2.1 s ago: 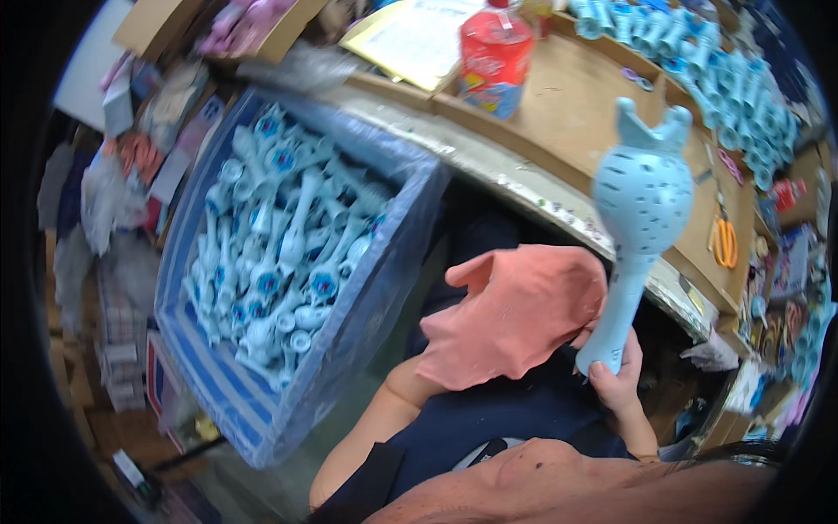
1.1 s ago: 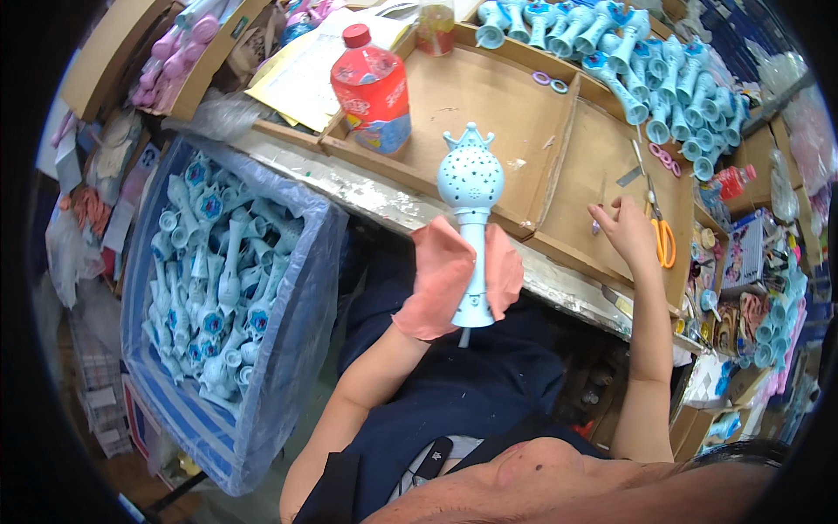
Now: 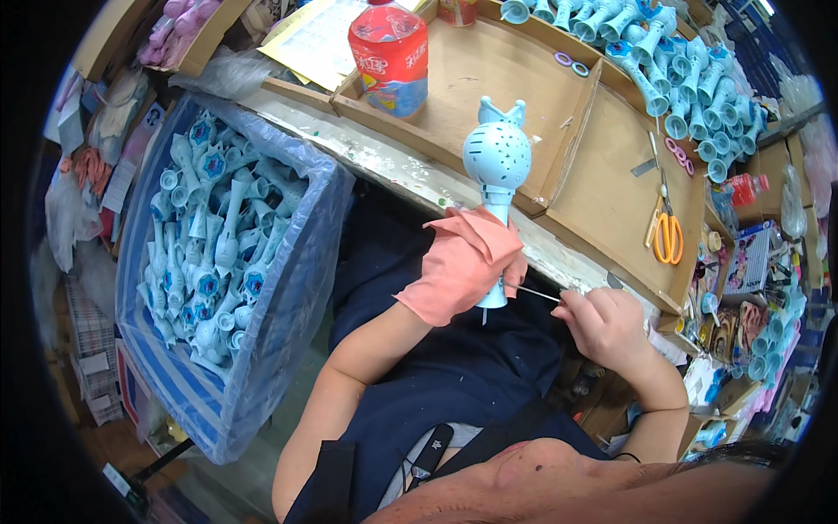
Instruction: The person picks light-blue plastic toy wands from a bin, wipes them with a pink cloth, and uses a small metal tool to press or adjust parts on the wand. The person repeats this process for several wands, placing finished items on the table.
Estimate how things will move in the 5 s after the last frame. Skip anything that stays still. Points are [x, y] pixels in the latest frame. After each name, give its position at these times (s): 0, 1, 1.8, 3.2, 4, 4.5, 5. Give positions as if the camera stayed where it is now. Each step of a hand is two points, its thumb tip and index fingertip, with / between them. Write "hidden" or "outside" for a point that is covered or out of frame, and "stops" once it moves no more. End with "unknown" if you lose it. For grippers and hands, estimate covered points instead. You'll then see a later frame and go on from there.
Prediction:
small screwdriver: [550, 297] [538, 288] [538, 294] [535, 288] [532, 289] [520, 292] [523, 294]
left hand: [518, 242]/[509, 278] [517, 260]/[503, 269] [518, 255]/[507, 266] [509, 262]/[497, 260] [510, 244]/[494, 249] [498, 230]/[487, 225] [500, 234]/[501, 226]
right hand: [559, 312]/[564, 299] [544, 292]/[547, 299] [539, 309]/[546, 298] [539, 304]/[545, 291] [536, 301]/[544, 289] [530, 287]/[523, 301] [523, 308]/[530, 298]

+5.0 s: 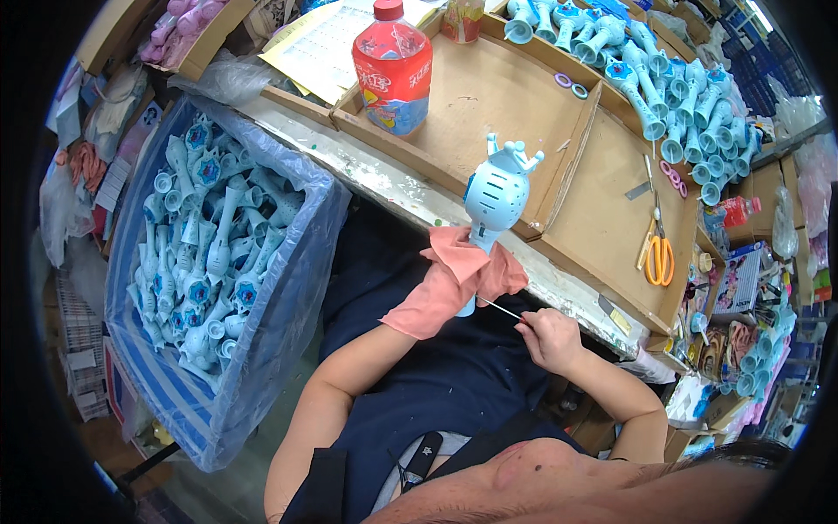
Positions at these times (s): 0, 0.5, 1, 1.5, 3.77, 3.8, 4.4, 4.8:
light-blue toy wand: [487, 228] [481, 227] [481, 229] [512, 255] hidden hidden hidden hidden
pink cloth: [448, 282] [439, 279] [430, 294] [436, 287] [353, 292] [348, 295] [322, 303] [305, 305]
small screwdriver: [516, 316] [510, 312] [620, 217] stops
red-labelled plastic bottle: [393, 72] [393, 72] [393, 72] [393, 72] [393, 72] [393, 72] [393, 72] [413, 60]
left hand: [495, 256]/[495, 247] [446, 237]/[445, 238] [484, 267]/[481, 260] [475, 239]/[511, 241] [352, 265]/[373, 231] [352, 265]/[369, 232] [352, 288]/[359, 269] [321, 275]/[314, 272]
right hand: [515, 328]/[522, 318] [513, 317]/[513, 321] [560, 283]/[583, 249] [534, 308]/[488, 297] [439, 245]/[457, 195] [444, 239]/[468, 188] [375, 232]/[368, 189] [398, 51]/[460, 13]

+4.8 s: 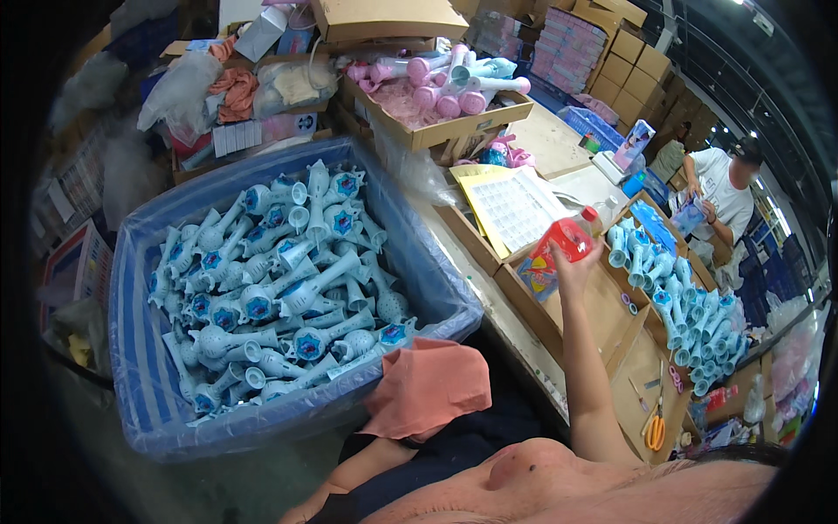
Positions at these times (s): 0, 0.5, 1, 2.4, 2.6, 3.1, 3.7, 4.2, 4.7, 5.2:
pink cloth: [428, 389] [466, 380] [474, 391] [269, 316] [266, 311] [254, 300] [454, 371] [439, 392] [444, 377] [446, 375]
red-labelled plastic bottle: [558, 253] [573, 295] [557, 274] [560, 256] stops
light-blue toy wand: hidden hidden hidden hidden [345, 264] [415, 325] [468, 386] [458, 362] [472, 394] [485, 402]
left hand: [458, 372]/[457, 368] [493, 372]/[492, 373] [465, 364]/[494, 355] [249, 295]/[258, 279] [241, 294]/[240, 284] [239, 282]/[247, 273] [487, 354]/[493, 347] [478, 359]/[454, 344] [453, 333]/[493, 342] [452, 328]/[498, 348]
right hand: [552, 242]/[594, 232] [560, 313]/[569, 285] [541, 309]/[517, 306] [350, 274]/[339, 263] [362, 294]/[358, 286] [463, 363]/[426, 354] [448, 436]/[457, 420] [443, 411]/[456, 400] [447, 452]/[449, 448] [470, 444]/[484, 433]

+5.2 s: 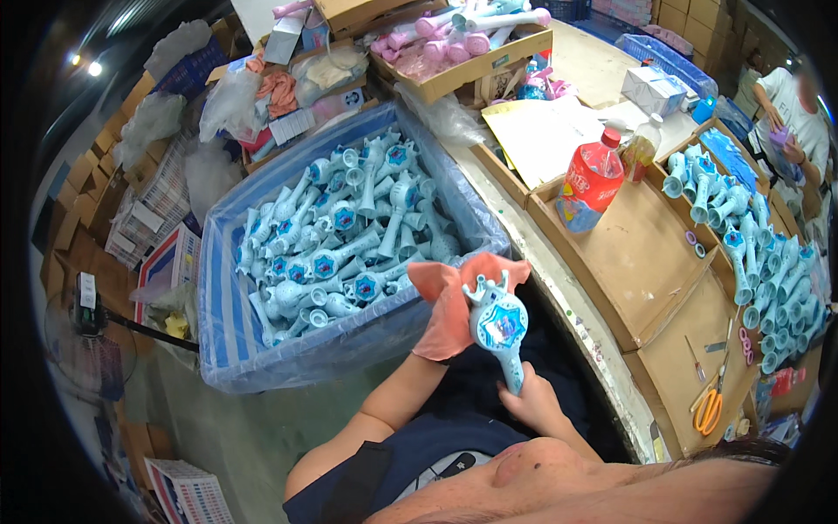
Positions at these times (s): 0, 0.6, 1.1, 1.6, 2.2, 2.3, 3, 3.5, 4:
pink cloth: [449, 304] [472, 316] [464, 290] [461, 334] [446, 319] [460, 331] [484, 350] [499, 383] [498, 388]
light-blue toy wand: [504, 341] [509, 368] [513, 362] [523, 353] [504, 335] [506, 320] [523, 331] [584, 335] [573, 341]
left hand: [453, 256]/[509, 280] [493, 298]/[490, 287] [460, 255]/[512, 287] [525, 337]/[533, 330] [438, 264]/[506, 301] [454, 275]/[520, 322] [516, 345]/[527, 334] [534, 405]/[533, 393] [524, 390]/[534, 378]
right hand: [496, 387]/[516, 378] [510, 416]/[533, 406] [517, 411]/[538, 398] [529, 380]/[541, 362] [517, 396]/[529, 376] [509, 387]/[508, 379] [592, 323]/[608, 293] [648, 274]/[637, 257] [641, 291]/[622, 267]

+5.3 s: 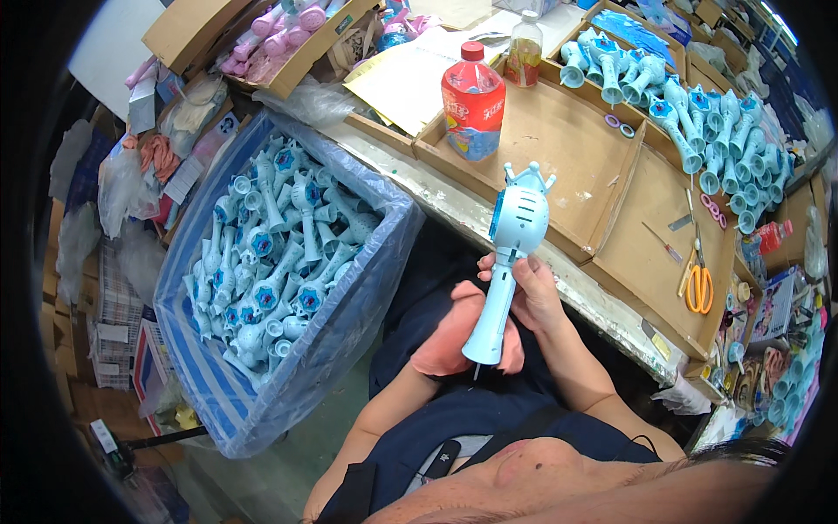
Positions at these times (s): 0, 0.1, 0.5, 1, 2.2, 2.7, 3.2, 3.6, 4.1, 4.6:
pink cloth: [456, 335] [458, 322] [454, 321] [406, 287] [399, 293] [434, 326] [429, 326] [422, 323] [468, 322] [505, 302]
light-blue toy wand: [507, 259] [505, 260] [516, 253] [465, 309] [490, 334] [497, 330] [490, 323] [487, 306] [511, 294] [546, 298]
left hand: [492, 305]/[505, 308] [501, 322]/[506, 311] [465, 276]/[508, 312] [414, 251]/[445, 248] [441, 275]/[455, 269] [487, 298]/[514, 303] [457, 282]/[507, 288] [438, 271]/[500, 267] [497, 290]/[502, 260] [548, 295]/[558, 289]
right hand: [516, 262]/[493, 246] [507, 267]/[494, 246] [526, 258]/[503, 247] [453, 330]/[475, 320] [490, 353]/[487, 340] [479, 335]/[478, 308] [481, 338]/[479, 308] [477, 335]/[479, 299] [482, 314]/[508, 266] [634, 359]/[653, 344]

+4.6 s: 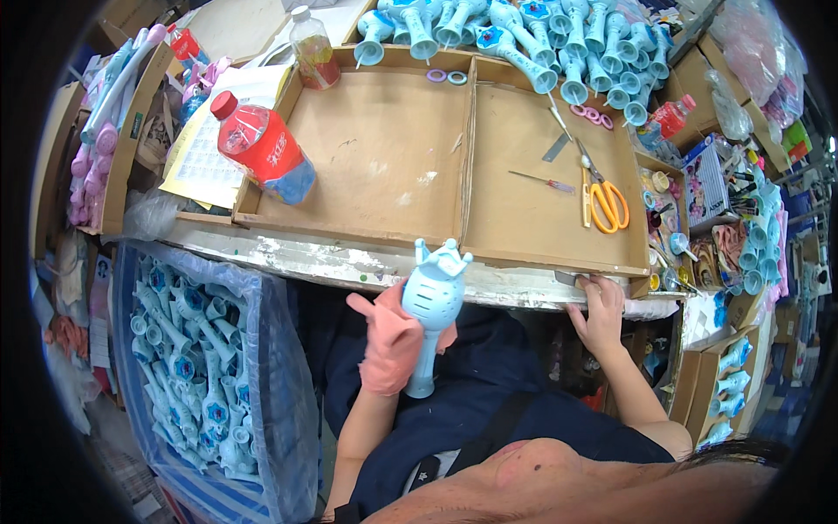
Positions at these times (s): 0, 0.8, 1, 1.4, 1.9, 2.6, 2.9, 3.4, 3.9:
pink cloth: [392, 338] [409, 336] [411, 335] [406, 339] [408, 338] [412, 336] [413, 337] [411, 339] [390, 335]
light-blue toy wand: [431, 312] [443, 308] [444, 306] [436, 310] [439, 308] [442, 305] [444, 304] [446, 303] [426, 318]
small metal blade with yellow grip: [574, 279] [555, 292] [499, 271] [486, 255] [475, 258] [483, 255] [490, 246] [489, 263] [496, 250]
left hand: [429, 311]/[441, 293] [446, 314]/[445, 298] [443, 312]/[431, 280] [441, 316]/[419, 283] [445, 320]/[419, 277] [448, 314]/[420, 277] [457, 314]/[426, 277] [451, 321]/[418, 275] [411, 311]/[444, 293]
right hand: [569, 305]/[581, 282] [550, 299]/[552, 290] [483, 272]/[484, 259] [469, 256]/[471, 246] [471, 258]/[475, 252] [474, 258]/[477, 254] [478, 258]/[481, 252] [479, 266]/[482, 260] [499, 253]/[503, 248]

